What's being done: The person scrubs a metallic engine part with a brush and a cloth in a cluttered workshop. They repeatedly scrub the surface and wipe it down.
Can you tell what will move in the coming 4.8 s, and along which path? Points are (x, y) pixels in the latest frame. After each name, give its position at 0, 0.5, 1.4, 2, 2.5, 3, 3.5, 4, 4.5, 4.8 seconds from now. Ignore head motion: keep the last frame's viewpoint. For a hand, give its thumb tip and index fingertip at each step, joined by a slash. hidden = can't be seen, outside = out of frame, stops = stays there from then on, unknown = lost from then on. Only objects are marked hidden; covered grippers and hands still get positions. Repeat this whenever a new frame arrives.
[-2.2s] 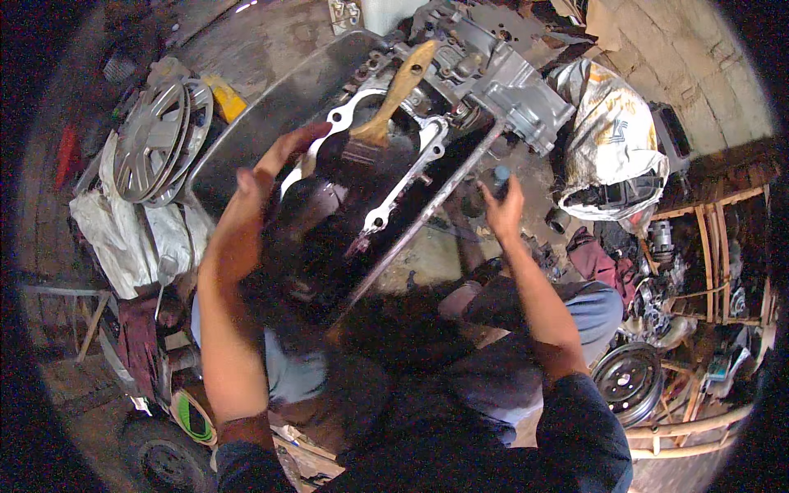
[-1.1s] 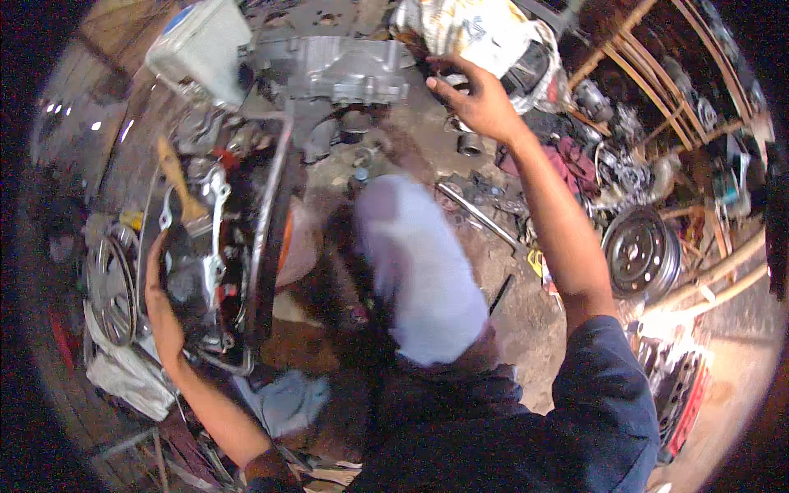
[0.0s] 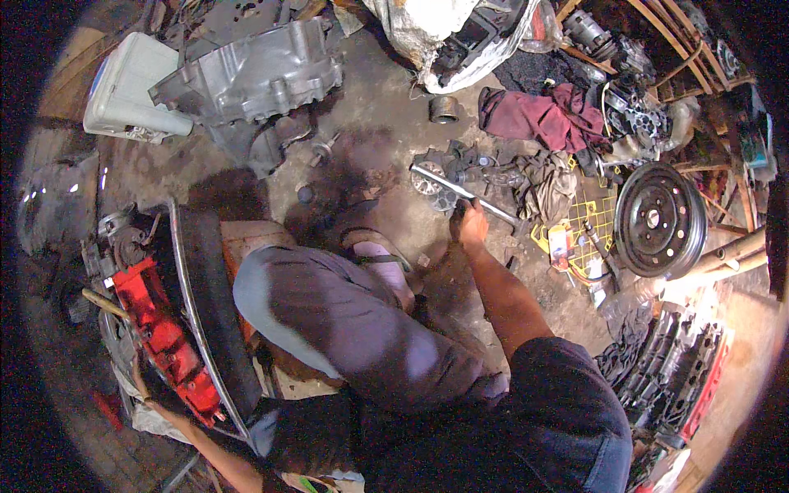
metal engine oil pan: (129, 351) (163, 349) (172, 338) (171, 362) (174, 342) stops
left hand: (147, 404)/(135, 356) (133, 375)/(135, 338) (149, 343)/(149, 335) (153, 354)/(135, 328) (146, 337)/(142, 310) (142, 346)/(138, 319) (140, 343)/(141, 314) stops
right hand: (459, 210)/(462, 203) (476, 212)/(483, 204) (443, 129)/(439, 110) (205, 344)/(200, 339) (205, 347)/(199, 347) (200, 354)/(201, 356) (200, 354)/(202, 358) (204, 352)/(204, 354) (204, 350)/(203, 353) (208, 356)/(210, 360)

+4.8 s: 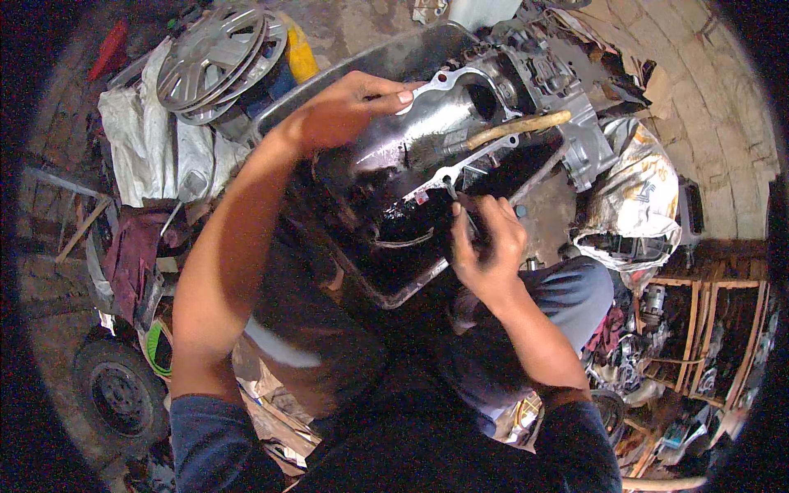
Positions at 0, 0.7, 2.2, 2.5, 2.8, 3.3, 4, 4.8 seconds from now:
metal engine oil pan: (413, 145) (417, 148) (418, 153) (421, 153) (422, 152) (424, 150) (427, 163) (424, 161)
small metal scraper blade: (454, 195) (455, 191) (412, 219) (422, 212) (398, 234) (432, 205) (459, 212) (451, 222)
left hand: (415, 102)/(422, 95) (418, 101)/(426, 94) (425, 98)/(436, 91) (431, 99)/(443, 90) (439, 107)/(444, 92) (439, 109)/(438, 97) (443, 126)/(432, 111) (429, 115)/(429, 130)
right hand: (459, 211)/(466, 217) (451, 210)/(459, 217) (419, 236)/(424, 240) (423, 235)/(431, 239) (412, 243)/(420, 248) (446, 218)/(450, 219) (467, 220)/(466, 215) (454, 228)/(456, 219)

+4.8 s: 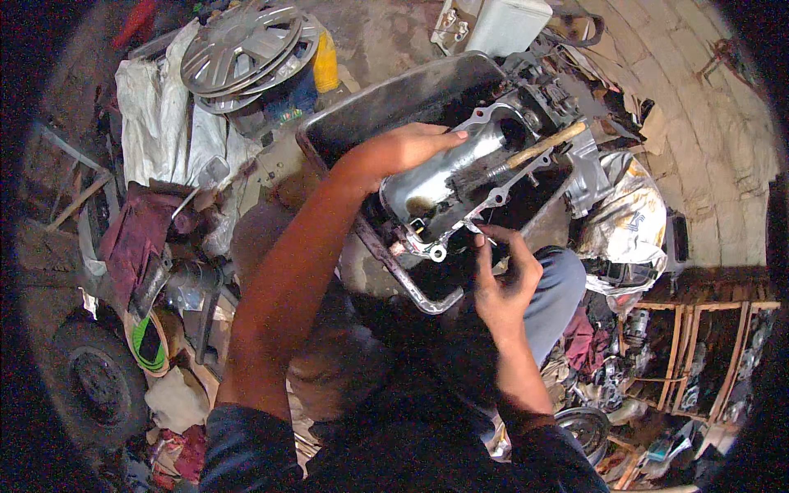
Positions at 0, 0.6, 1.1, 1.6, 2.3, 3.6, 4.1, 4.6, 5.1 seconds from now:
small metal scraper blade: (481, 233) (466, 239) (466, 237) (472, 231) (465, 237) (462, 247) (460, 250) (476, 240) (483, 233)
right hand: (483, 239)/(485, 231) (467, 254)/(471, 250) (465, 252)/(469, 254) (464, 253)/(474, 258) (460, 258)/(466, 253) (463, 251)/(475, 254) (463, 253)/(473, 256) (474, 240)/(482, 242) (485, 233)/(493, 236)

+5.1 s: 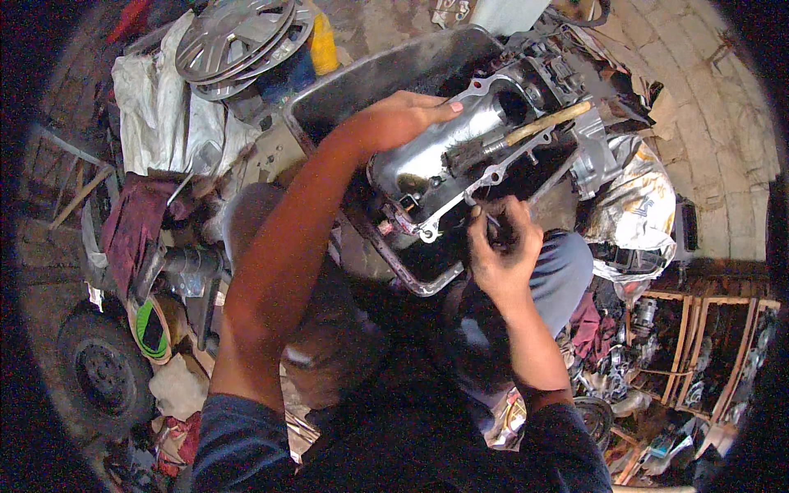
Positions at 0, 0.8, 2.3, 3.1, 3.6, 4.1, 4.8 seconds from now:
metal engine oil pan: (449, 153) (448, 154) (457, 160) stops
small metal scraper blade: (481, 212) (480, 208) (467, 229) (470, 229) (471, 233) (464, 245) (472, 230)
left hand: (463, 109)/(455, 111) (462, 109)/(457, 116) (476, 114)/(461, 110) (479, 117)/(458, 115) stops
right hand: (483, 211)/(491, 215) (479, 208)/(486, 217) (462, 230)/(478, 212) (460, 232)/(470, 235) (457, 239)/(465, 237) (453, 247)/(465, 246) (456, 233)/(468, 237)

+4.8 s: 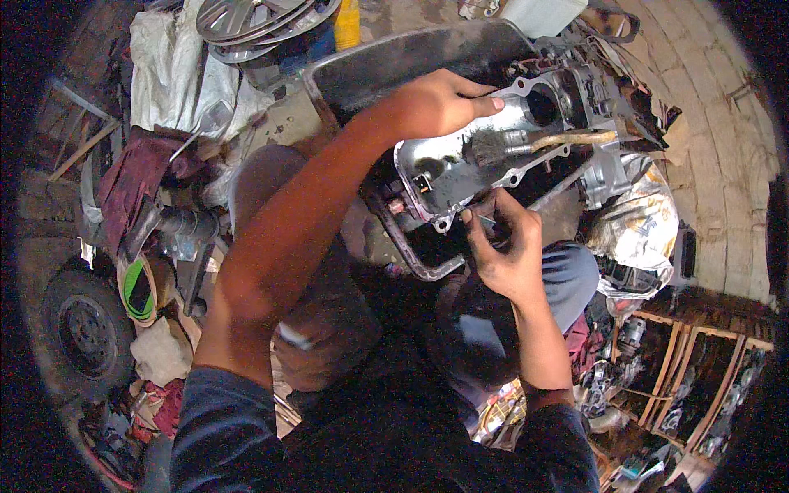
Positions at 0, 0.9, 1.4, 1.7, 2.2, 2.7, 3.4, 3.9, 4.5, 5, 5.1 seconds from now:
small metal scraper blade: (482, 219) (475, 233) (474, 232) (475, 229) (474, 232) (473, 233) (467, 218) (463, 220) (471, 210) (457, 219) (458, 216)

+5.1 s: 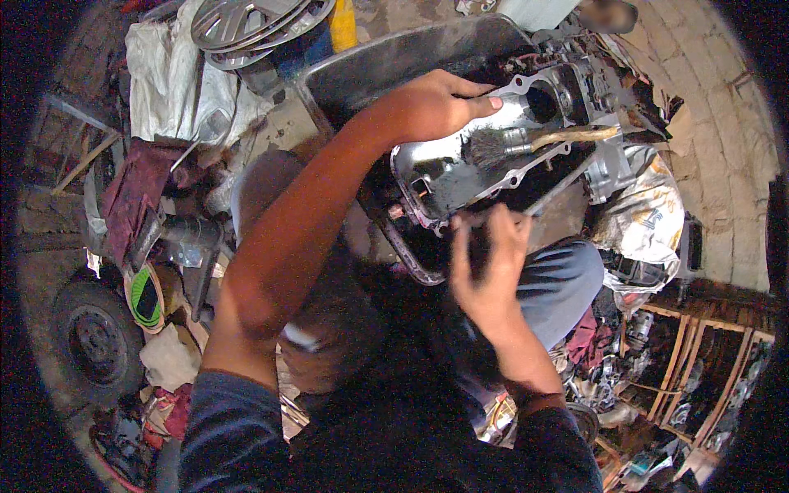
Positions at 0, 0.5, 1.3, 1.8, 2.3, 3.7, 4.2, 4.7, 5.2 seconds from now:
small metal scraper blade: (457, 218) (467, 216) (457, 217) (464, 213) (467, 213) (476, 240) (474, 240) (469, 247) (470, 248)
right hand: (455, 229)/(468, 225) (460, 230)/(471, 229) (458, 230)/(468, 228) (460, 230)/(466, 228) (459, 228)/(470, 229) (461, 235)/(468, 228) (462, 239)/(468, 237) stops

